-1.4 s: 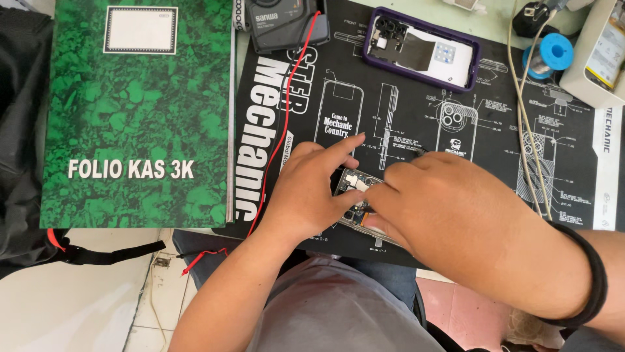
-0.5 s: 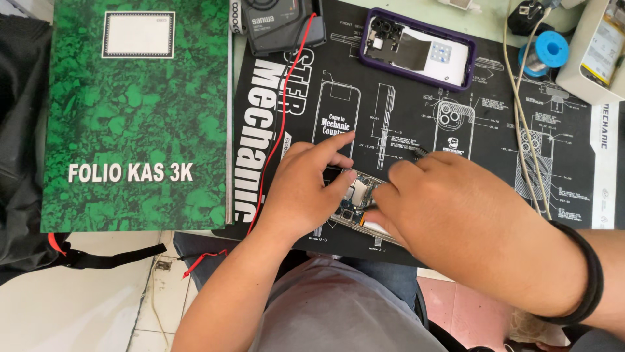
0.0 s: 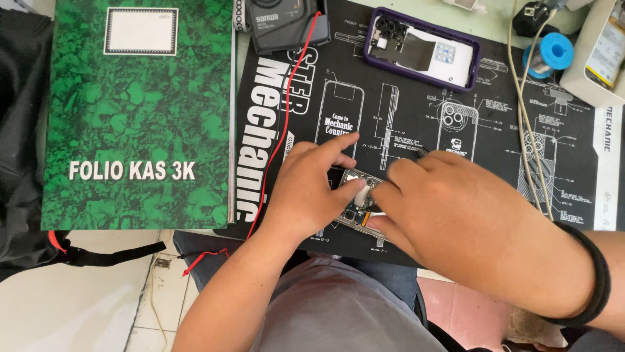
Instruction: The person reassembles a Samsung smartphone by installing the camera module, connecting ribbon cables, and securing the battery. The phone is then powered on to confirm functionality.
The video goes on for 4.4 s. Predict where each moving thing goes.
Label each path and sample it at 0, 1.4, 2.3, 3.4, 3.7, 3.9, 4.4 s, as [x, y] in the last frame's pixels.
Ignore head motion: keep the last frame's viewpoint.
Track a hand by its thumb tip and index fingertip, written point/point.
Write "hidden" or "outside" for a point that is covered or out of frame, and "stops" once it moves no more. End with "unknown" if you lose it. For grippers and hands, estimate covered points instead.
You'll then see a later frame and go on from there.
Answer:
opened smartphone with exposed battery: [369, 208] [369, 198] [394, 210] [403, 214] [407, 219] stops
silver precision screwdriver: hidden hidden [462, 114] [414, 110] stops
black motherboard cover with grey foil flap: [400, 44] [400, 44] [400, 44] [400, 44] [436, 29] [417, 98] [378, 190]
left hand: [359, 184]/[358, 134] [363, 189]/[358, 139] [359, 191]/[353, 143] [364, 191]/[353, 163] [368, 168]/[355, 154] [332, 145]/[360, 154] [354, 219]/[358, 207]
right hand: [388, 224]/[406, 210] [391, 221]/[387, 204] [472, 122]/[483, 108] [414, 48]/[439, 21] [448, 26]/[453, 16] [436, 121]/[458, 131] [417, 199]/[424, 172]

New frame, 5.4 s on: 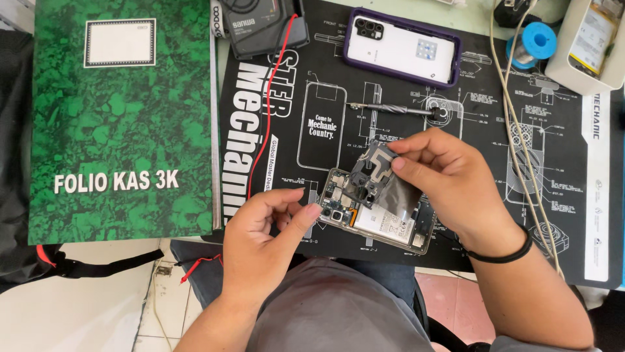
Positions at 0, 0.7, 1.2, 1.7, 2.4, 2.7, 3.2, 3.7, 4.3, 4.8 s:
opened smartphone with exposed battery: [377, 215] [377, 215] [374, 205] [371, 201] [379, 179] [366, 166] [384, 206] [403, 230] [415, 247] [417, 253]
black motherboard cover with grey foil flap: [384, 180] [384, 184] [510, 181] [515, 185] stops
left hand: [314, 214]/[301, 196] [306, 199]/[301, 182] [341, 235]/[335, 155] [343, 235]/[336, 141] [346, 214]/[288, 140] [370, 201]/[362, 170] [379, 243]/[368, 203] [385, 265]/[384, 228] [386, 274]/[388, 248] [383, 279]/[380, 246]
right hand: [398, 163]/[395, 152] [399, 167]/[394, 156] [520, 164]/[512, 155] [418, 217]/[419, 175] [380, 226]/[404, 171] [360, 216]/[399, 169] [405, 228]/[403, 192] [408, 247]/[410, 230] [410, 267]/[413, 251] [412, 272]/[411, 252]

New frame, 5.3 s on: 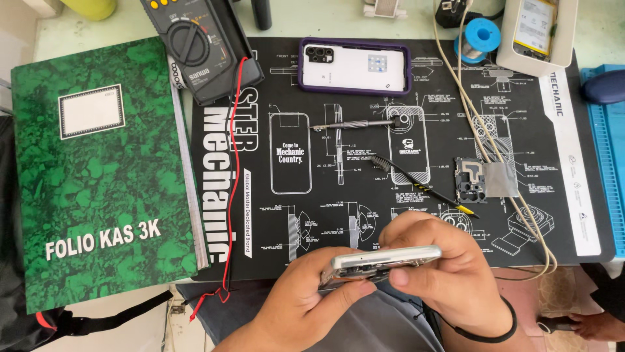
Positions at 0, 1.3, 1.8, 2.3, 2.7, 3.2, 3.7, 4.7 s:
opened smartphone with exposed battery: [377, 266] [362, 255] [359, 253] [360, 254] [363, 252] [338, 243] [336, 244] [347, 240]
left hand: [370, 290]/[369, 271] [359, 286]/[353, 242] [359, 282]/[352, 239] [360, 284]/[358, 240] [360, 281]/[358, 241] [347, 268]/[334, 228] [349, 270]/[337, 228] [355, 269]/[344, 233]
right hand: [394, 278]/[401, 267] [379, 259]/[377, 242] [384, 258]/[374, 238] [387, 256]/[380, 237] [373, 253]/[379, 239] [386, 244]/[403, 221] [380, 237]/[391, 217] [379, 234]/[391, 219]

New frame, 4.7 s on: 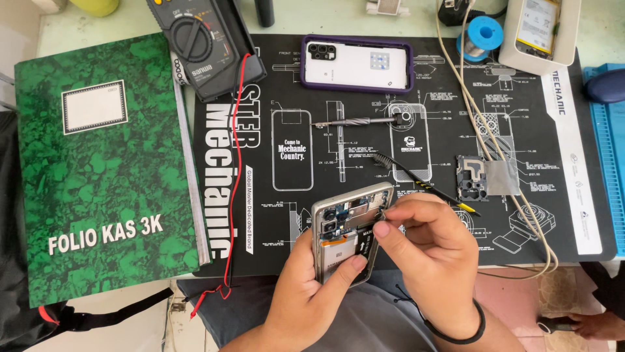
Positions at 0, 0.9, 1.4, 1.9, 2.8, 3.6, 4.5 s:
opened smartphone with exposed battery: [350, 235] [358, 235] [362, 242] [365, 242] [365, 243] [369, 247] [368, 252]
left hand: [357, 264]/[346, 228] [360, 263]/[352, 237] [363, 266]/[359, 236] [365, 267]/[363, 236] [363, 268]/[359, 241] [364, 271]/[363, 241] [365, 282]/[363, 247]
right hand: [381, 230]/[394, 215] [402, 224]/[414, 204] [404, 227]/[422, 210] [400, 232]/[415, 224] [403, 228]/[409, 204] [404, 232]/[411, 214] [408, 235]/[412, 221]

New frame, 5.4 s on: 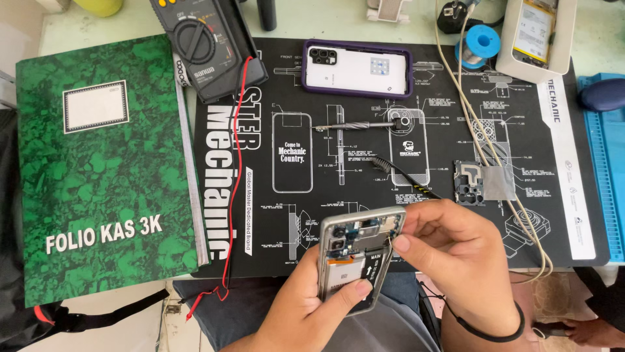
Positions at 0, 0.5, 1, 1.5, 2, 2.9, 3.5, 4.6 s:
opened smartphone with exposed battery: [357, 259] [352, 257] [351, 255] [337, 253] [341, 251] [346, 232] [337, 228] [330, 222]
left hand: [364, 287]/[358, 249] [359, 283]/[350, 239] [359, 283]/[347, 242] [350, 276]/[338, 232] [351, 278]/[343, 240] [349, 262]/[340, 229] [349, 248]/[342, 214] [342, 236]/[334, 204]
right hand: [398, 243]/[402, 223] [394, 245]/[395, 218] [391, 242]/[394, 215] [381, 253]/[381, 219] [375, 252]/[391, 237] [380, 211]/[406, 198] [378, 189]/[383, 184] [387, 201]/[385, 195]

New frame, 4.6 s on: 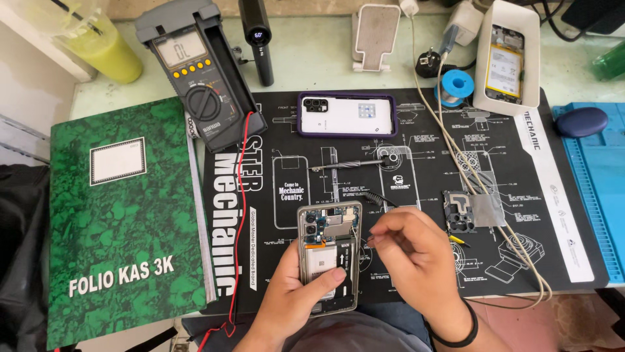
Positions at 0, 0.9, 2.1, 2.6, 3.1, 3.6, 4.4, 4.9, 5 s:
left hand: [341, 272]/[333, 240] [341, 278]/[333, 249] [342, 281]/[337, 247] [342, 281]/[337, 249] [343, 281]/[337, 250] [344, 283]/[340, 251] [344, 286]/[340, 260] [339, 275]/[331, 248] [333, 273]/[323, 244]
right hand: [379, 237]/[377, 231] [359, 245]/[371, 236] [364, 244]/[366, 235] [364, 241]/[376, 219] [365, 239]/[375, 223] [366, 241]/[372, 220] [367, 242]/[370, 229] [364, 243]/[365, 215] [360, 245]/[359, 217]

